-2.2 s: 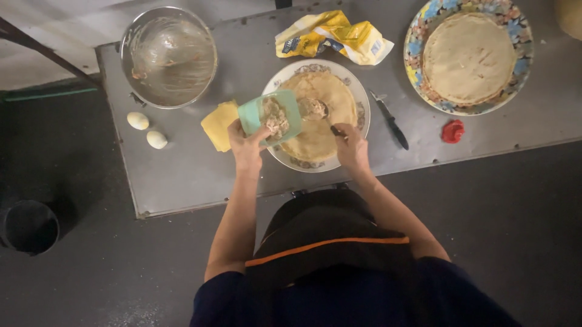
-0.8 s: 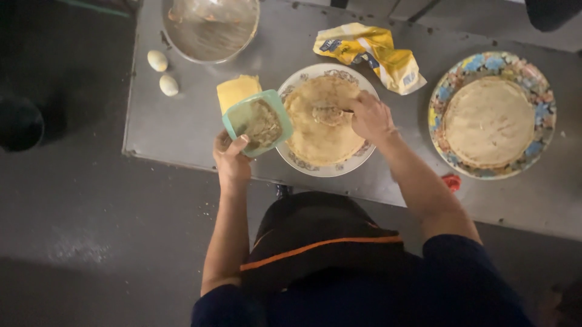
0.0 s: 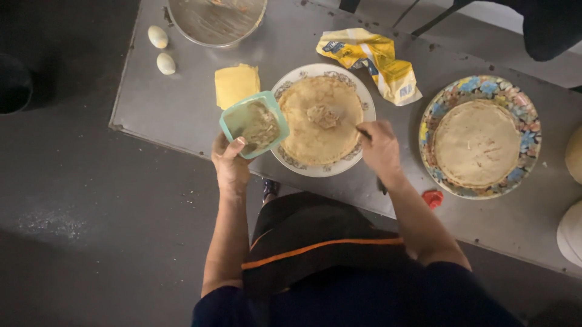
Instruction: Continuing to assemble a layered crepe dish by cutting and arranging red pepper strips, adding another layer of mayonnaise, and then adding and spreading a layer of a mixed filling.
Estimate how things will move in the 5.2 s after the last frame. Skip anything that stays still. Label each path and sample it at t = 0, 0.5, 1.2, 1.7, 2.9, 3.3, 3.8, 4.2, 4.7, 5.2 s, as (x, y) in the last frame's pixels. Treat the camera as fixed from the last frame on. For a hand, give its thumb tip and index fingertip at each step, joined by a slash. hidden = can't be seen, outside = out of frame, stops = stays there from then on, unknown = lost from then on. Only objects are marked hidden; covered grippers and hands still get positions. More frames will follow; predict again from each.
green plastic container: (255, 124) (274, 119) (276, 115) (280, 108) (157, 95) (140, 101) (153, 103) (164, 116) (198, 134) (279, 116)
black-handled metal spoon: (350, 126) (312, 114) (292, 135) (288, 135) (325, 133) (323, 126) (315, 132) (332, 137) (336, 143) (306, 111)
left hand: (249, 132)/(234, 122) (278, 136)/(252, 103) (275, 136)/(253, 96) (277, 131)/(255, 91) (140, 100)/(153, 96) (121, 108)/(136, 106) (133, 112)/(149, 109) (150, 126)/(162, 122) (189, 149)/(190, 133) (285, 140)/(248, 112)
right hand: (361, 137)/(357, 128) (322, 117)/(316, 118) (297, 139)/(296, 140) (301, 144)/(298, 138) (334, 147)/(335, 140) (329, 138)/(331, 131) (320, 142)/(319, 137) (342, 148)/(340, 143) (348, 151)/(349, 144) (323, 119)/(319, 117)

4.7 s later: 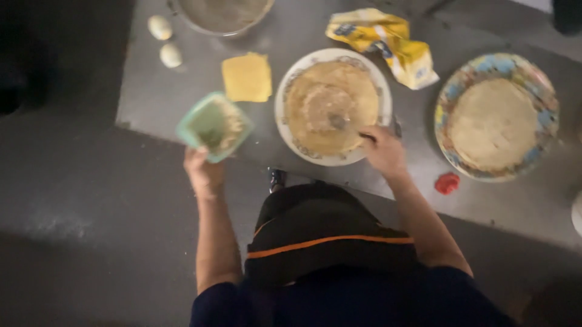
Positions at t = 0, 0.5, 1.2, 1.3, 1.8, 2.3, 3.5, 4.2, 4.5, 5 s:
green plastic container: (215, 127) (297, 104) (316, 97) (322, 96) (281, 76) (295, 73) (318, 79) (324, 76) (318, 59) (328, 70)
black-handled metal spoon: (352, 130) (328, 99) (327, 122) (325, 125) (349, 114) (356, 107) (343, 98) (336, 80) (335, 74) (333, 65)
left hand: (207, 143)/(206, 127) (305, 129)/(265, 102) (321, 124)/(288, 86) (322, 123)/(290, 84) (287, 98)/(255, 69) (294, 96)/(267, 66) (313, 99)/(289, 60) (319, 88)/(306, 55) (298, 71)/(292, 32) (302, 77)/(314, 42)
right hand: (364, 138)/(365, 131) (346, 106)/(341, 104) (335, 126)/(329, 120) (334, 128)/(328, 121) (357, 122)/(354, 111) (369, 124)/(366, 118) (352, 101)/(350, 108) (349, 106)/(351, 95) (379, 109)/(366, 83) (339, 85)/(343, 78)

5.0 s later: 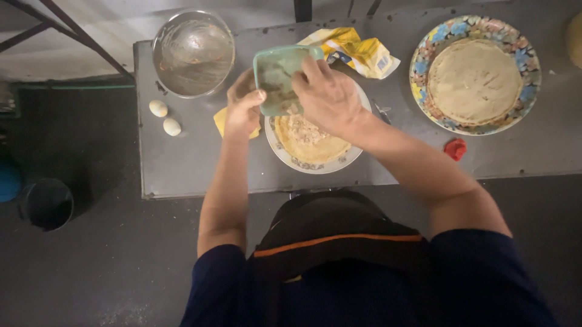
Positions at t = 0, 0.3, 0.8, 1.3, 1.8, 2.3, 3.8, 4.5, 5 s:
green plastic container: (287, 80) (290, 79) (295, 78) (295, 73) (295, 74) (296, 77) (297, 75) (301, 72) (300, 70)
black-handled metal spoon: (291, 75) (292, 86) (297, 79) (310, 79) (313, 81) (318, 73) (319, 99) (321, 85) (342, 112)
left hand: (267, 92)/(269, 64) (272, 93)/(270, 55) (284, 94)/(273, 54) (283, 86)/(268, 52) (285, 87)/(270, 55) (295, 95)/(269, 56) (296, 95)/(267, 56) (303, 100)/(273, 59) (296, 91)/(277, 61)
right hand: (302, 88)/(304, 82) (315, 92)/(315, 97) (321, 89)/(319, 91) (345, 80)/(330, 82) (345, 84)/(329, 86) (345, 74)/(337, 79) (335, 100)/(326, 101) (336, 95)/(331, 95) (352, 121)/(353, 123)

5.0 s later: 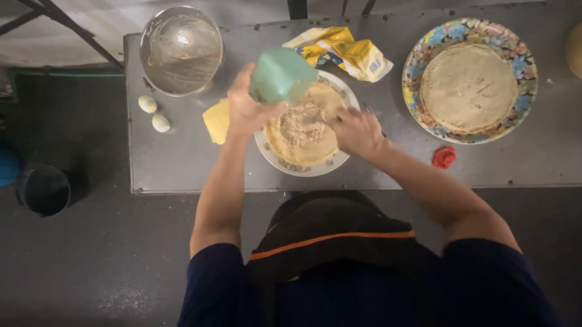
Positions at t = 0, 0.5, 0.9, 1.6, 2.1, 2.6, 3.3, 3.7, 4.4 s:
green plastic container: (283, 77) (190, 45) (191, 61) (184, 65) stops
black-handled metal spoon: (327, 119) (328, 126) (328, 136) (324, 125) (319, 99) (314, 95) (307, 99) (299, 99) (312, 98)
left hand: (278, 98)/(257, 69) (178, 52)/(161, 57) (173, 55)/(164, 66) (221, 168)/(225, 167) (236, 183)/(238, 180) (235, 176)/(237, 173) (243, 160)/(246, 158) (250, 148)/(251, 144) (257, 153)/(261, 151)
right hand: (337, 128)/(339, 130) (345, 140)/(342, 133) (338, 149)/(339, 136) (339, 121)/(335, 122) (335, 100)/(330, 93) (328, 96)/(325, 92) (320, 102)/(319, 100) (313, 102)/(311, 98) (324, 106)/(322, 101)

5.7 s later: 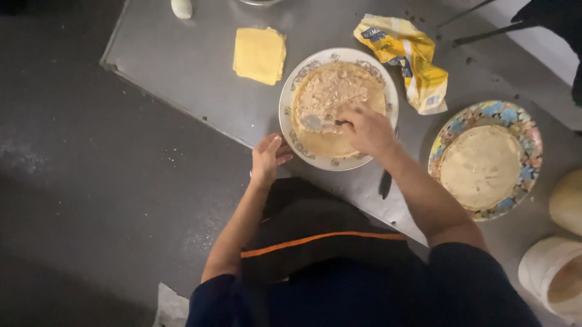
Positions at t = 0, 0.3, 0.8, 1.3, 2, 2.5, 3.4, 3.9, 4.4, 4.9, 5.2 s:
black-handled metal spoon: (326, 123) (323, 111) (342, 107) (350, 129) (357, 136) (354, 138) (339, 140) (338, 109) (332, 153) (323, 130) (324, 151)
white patterned plate with layered crepes: (338, 109) (338, 110) (339, 110) (340, 112) (341, 113) (342, 114) (334, 128) stops
left hand: (279, 138)/(281, 133) (279, 142)/(282, 137) (288, 145)/(288, 139) (289, 148)/(289, 140) (282, 142)/(280, 137) (279, 115)/(278, 113) (272, 115)/(273, 108) (272, 121)/(275, 114) stops
right hand: (343, 123)/(337, 119) (339, 113)/(334, 109) (358, 115)/(353, 107) (364, 129)/(357, 125) (371, 136)/(365, 131) (371, 146)/(369, 140) (352, 144)/(351, 138) (351, 119)/(351, 114) (342, 159)/(340, 154) (334, 144)/(334, 138) (338, 157)/(338, 152)

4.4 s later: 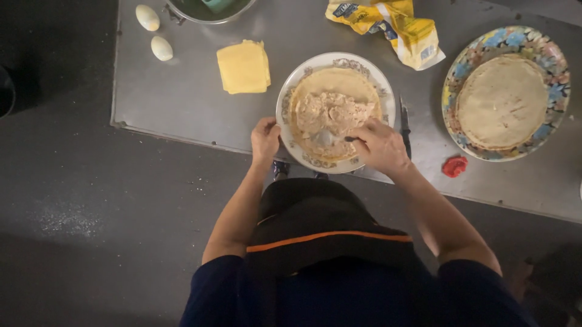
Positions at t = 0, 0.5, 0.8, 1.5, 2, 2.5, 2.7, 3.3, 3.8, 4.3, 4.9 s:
black-handled metal spoon: (339, 138) (324, 119) (331, 138) (349, 120) (338, 92) (340, 91) (360, 104) (357, 81) (371, 87) (373, 94) (362, 81)
white patterned plate with layered crepes: (336, 113) (333, 112) (333, 111) (332, 111) (333, 109) (338, 109) (338, 107) (341, 108) (347, 106) (346, 110) (352, 109)
left hand: (276, 126)/(277, 120) (278, 127)/(279, 121) (278, 126)/(278, 121) (277, 134)/(277, 132) (283, 142)/(282, 140) (282, 131)/(280, 127) (280, 129)/(279, 125) (286, 136)/(285, 133) (287, 134)/(284, 133) (288, 125)/(288, 124) (305, 143)/(301, 141)
right hand: (351, 141)/(348, 136) (339, 129)/(337, 122) (346, 140)/(345, 135) (364, 120)/(364, 117) (355, 91)/(353, 88) (355, 94)/(353, 91) (374, 107)/(374, 104) (375, 79)/(374, 77) (386, 93)/(386, 90) (385, 103)/(387, 100) (377, 92)/(380, 89)

